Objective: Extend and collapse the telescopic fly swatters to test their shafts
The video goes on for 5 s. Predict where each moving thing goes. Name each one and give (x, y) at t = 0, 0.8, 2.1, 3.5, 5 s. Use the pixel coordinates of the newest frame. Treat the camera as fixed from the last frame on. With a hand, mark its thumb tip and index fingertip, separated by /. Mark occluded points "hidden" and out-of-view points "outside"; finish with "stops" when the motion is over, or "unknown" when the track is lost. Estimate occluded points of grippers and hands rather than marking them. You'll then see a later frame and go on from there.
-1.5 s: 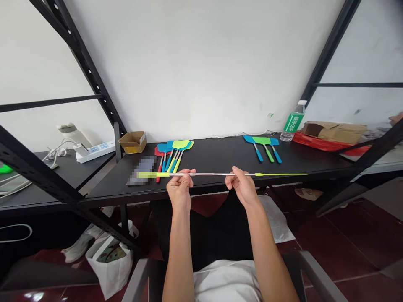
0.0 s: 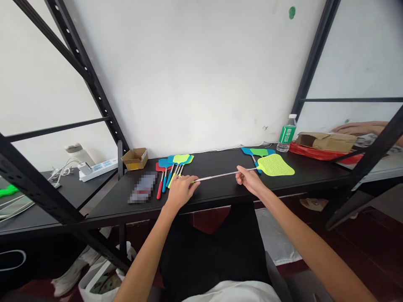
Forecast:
yellow-green telescopic fly swatter: (228, 174) (223, 176) (221, 178) stops
right hand: (237, 166)/(238, 177) (238, 165)/(235, 179) (234, 169)/(233, 181) (232, 170)/(231, 182) (235, 167)/(231, 177)

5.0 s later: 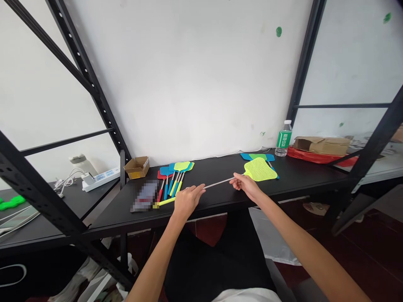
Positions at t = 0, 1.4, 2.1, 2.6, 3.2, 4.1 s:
right hand: (234, 173)/(231, 183) (240, 168)/(237, 178) (241, 168)/(237, 177) (241, 168)/(237, 177) stops

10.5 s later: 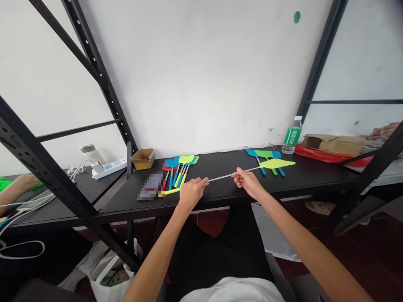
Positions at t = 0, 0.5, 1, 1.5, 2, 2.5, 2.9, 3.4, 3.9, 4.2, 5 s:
right hand: (237, 167)/(232, 176) (240, 167)/(234, 172) (240, 166)/(235, 172) (239, 167)/(233, 173) (239, 167)/(233, 173) (241, 166)/(235, 172) (242, 166)/(234, 172) (245, 165)/(238, 171) (245, 164)/(237, 170) (248, 163)/(239, 169) (238, 167)/(232, 175)

